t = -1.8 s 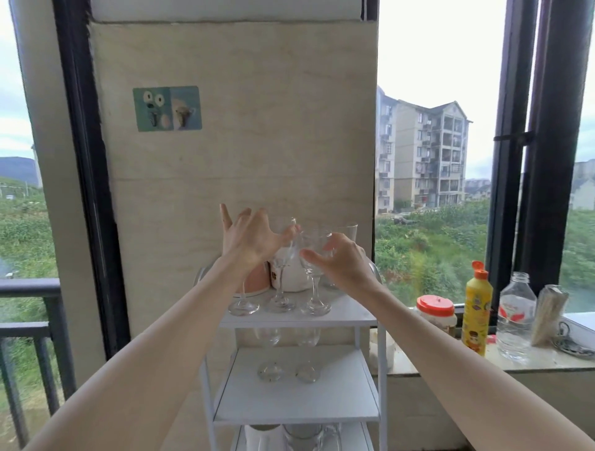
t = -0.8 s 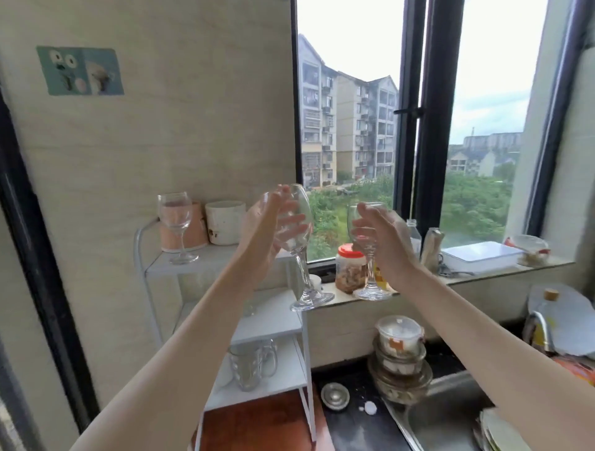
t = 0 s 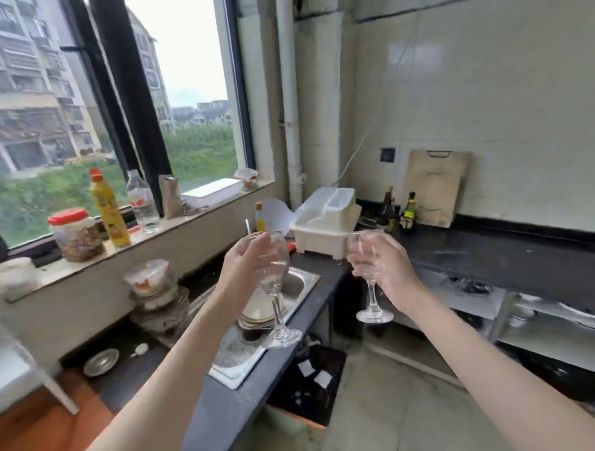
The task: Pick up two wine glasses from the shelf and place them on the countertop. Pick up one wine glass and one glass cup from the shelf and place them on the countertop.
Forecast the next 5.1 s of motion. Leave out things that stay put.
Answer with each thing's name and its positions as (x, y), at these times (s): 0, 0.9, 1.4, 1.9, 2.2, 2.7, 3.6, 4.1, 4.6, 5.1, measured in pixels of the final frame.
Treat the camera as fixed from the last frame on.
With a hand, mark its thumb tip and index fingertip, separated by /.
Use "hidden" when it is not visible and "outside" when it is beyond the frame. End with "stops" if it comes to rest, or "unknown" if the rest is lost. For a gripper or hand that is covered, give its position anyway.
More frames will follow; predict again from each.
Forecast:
large clear wine glass: (273, 281) (517, 218) (530, 210) (531, 212) (525, 212) (523, 213) (525, 214) (525, 214) hidden hidden
small clear wine glass: (369, 270) outside outside (570, 211) (557, 213) (542, 217) (540, 219) (540, 219) hidden hidden
left hand: (266, 239)/(272, 241) (524, 192)/(516, 193) (541, 190)/(530, 189) (543, 202)/(523, 199) (534, 210)/(521, 203) (529, 214)/(517, 207) (524, 182)/(514, 171) (494, 136)/(490, 118) (457, 145)/(455, 119) (434, 204)/(439, 156)
right hand: (358, 236)/(356, 238) outside (589, 191)/(592, 196) (561, 205)/(569, 206) (550, 213)/(559, 209) (535, 219)/(542, 216) (541, 182)/(550, 170) (509, 142)/(514, 119) (467, 144)/(476, 110) (427, 189)/(429, 135)

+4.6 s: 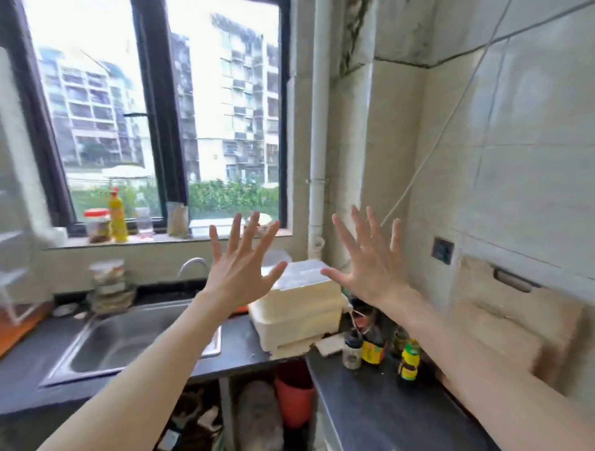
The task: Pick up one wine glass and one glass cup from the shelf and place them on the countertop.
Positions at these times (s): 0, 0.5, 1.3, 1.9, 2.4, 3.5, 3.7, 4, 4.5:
left hand: (285, 261)/(276, 215) outside outside outside outside outside outside outside outside
right hand: (320, 267)/(339, 211) outside outside outside outside outside outside outside outside

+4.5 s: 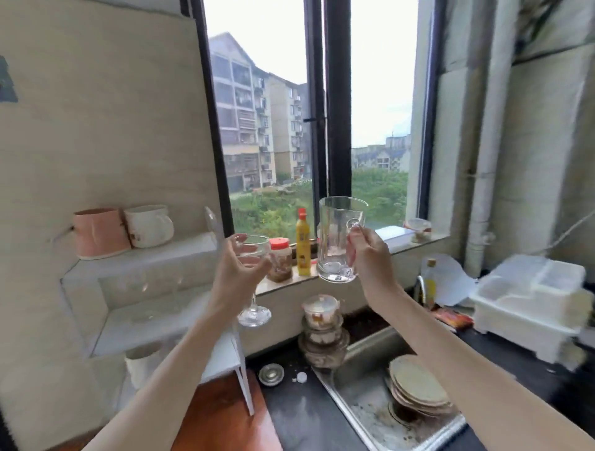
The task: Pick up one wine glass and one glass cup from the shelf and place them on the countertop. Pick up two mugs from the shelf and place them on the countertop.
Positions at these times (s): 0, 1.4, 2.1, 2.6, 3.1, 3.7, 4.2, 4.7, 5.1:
small clear wine glass: (253, 272) outside outside outside outside outside outside outside outside
clear glass cup with handle: (339, 239) outside outside outside outside outside outside outside outside
left hand: (274, 253)/(249, 235) outside outside outside outside outside outside outside outside
right hand: (353, 228)/(344, 242) outside outside outside outside outside outside outside outside

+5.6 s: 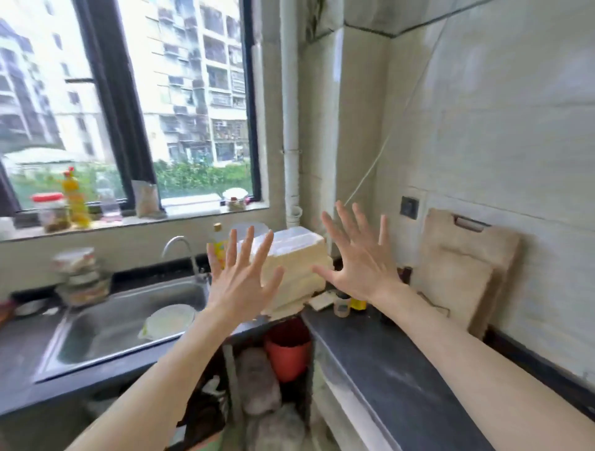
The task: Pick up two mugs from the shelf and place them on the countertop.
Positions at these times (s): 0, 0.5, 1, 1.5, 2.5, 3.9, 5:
pink ceramic mug: hidden outside outside outside outside outside (94, 253)
white patterned ceramic mug: hidden outside outside outside outside outside (143, 268)
left hand: (281, 264)/(272, 226) outside outside outside outside outside (83, 238)/(74, 258)
right hand: (311, 263)/(325, 206) outside outside outside outside outside (126, 270)/(125, 276)

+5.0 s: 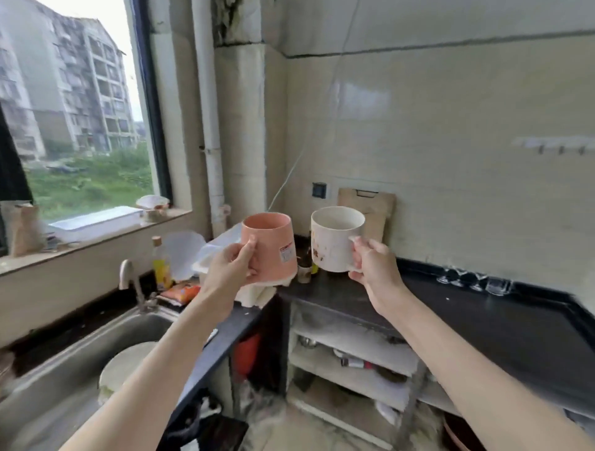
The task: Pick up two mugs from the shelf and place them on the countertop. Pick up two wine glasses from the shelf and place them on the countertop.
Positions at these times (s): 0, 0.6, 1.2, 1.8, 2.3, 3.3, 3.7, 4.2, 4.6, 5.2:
pink ceramic mug: (270, 247) (410, 234) (466, 254) (523, 281) (526, 286) stops
white patterned ceramic mug: (337, 239) (461, 230) (511, 252) (557, 281) (555, 295) stops
left hand: (254, 237)/(258, 256) (405, 225)/(407, 234) (463, 246)/(465, 252) (520, 276)/(521, 282) (529, 285)/(532, 293) (529, 295)/(517, 294) (492, 266)/(481, 252) (385, 287)/(367, 266) (274, 370)/(248, 344) outside
right hand: (356, 235)/(346, 243) (478, 229)/(471, 235) (525, 250)/(524, 254) (567, 283)/(563, 284) (561, 299)/(558, 299) (563, 295)/(567, 296) (505, 265)/(508, 252) (397, 285)/(391, 257) (293, 344)/(271, 302) outside

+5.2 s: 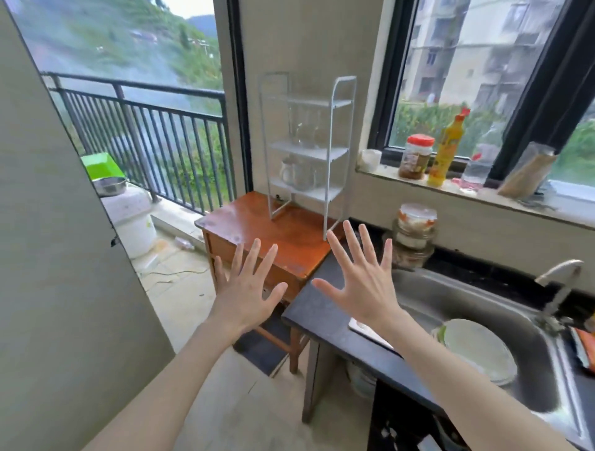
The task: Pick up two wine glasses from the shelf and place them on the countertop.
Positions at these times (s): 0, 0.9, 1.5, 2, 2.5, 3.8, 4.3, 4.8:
small clear wine glass: (299, 126) (299, 126) (299, 126) (299, 126) (284, 128) (452, 404) hidden hidden
small clear wine glass: (316, 128) (316, 128) (316, 128) (317, 130) (307, 131) outside hidden hidden
left hand: (283, 279)/(273, 239) (271, 169)/(269, 152) (294, 130)/(289, 123) (301, 122)/(296, 117) (289, 126)/(285, 120) (448, 435)/(481, 396) unknown
right hand: (313, 279)/(330, 229) (287, 152)/(305, 139) (308, 131)/(321, 130) (308, 125)/(324, 123) (297, 129)/(315, 127) outside unknown

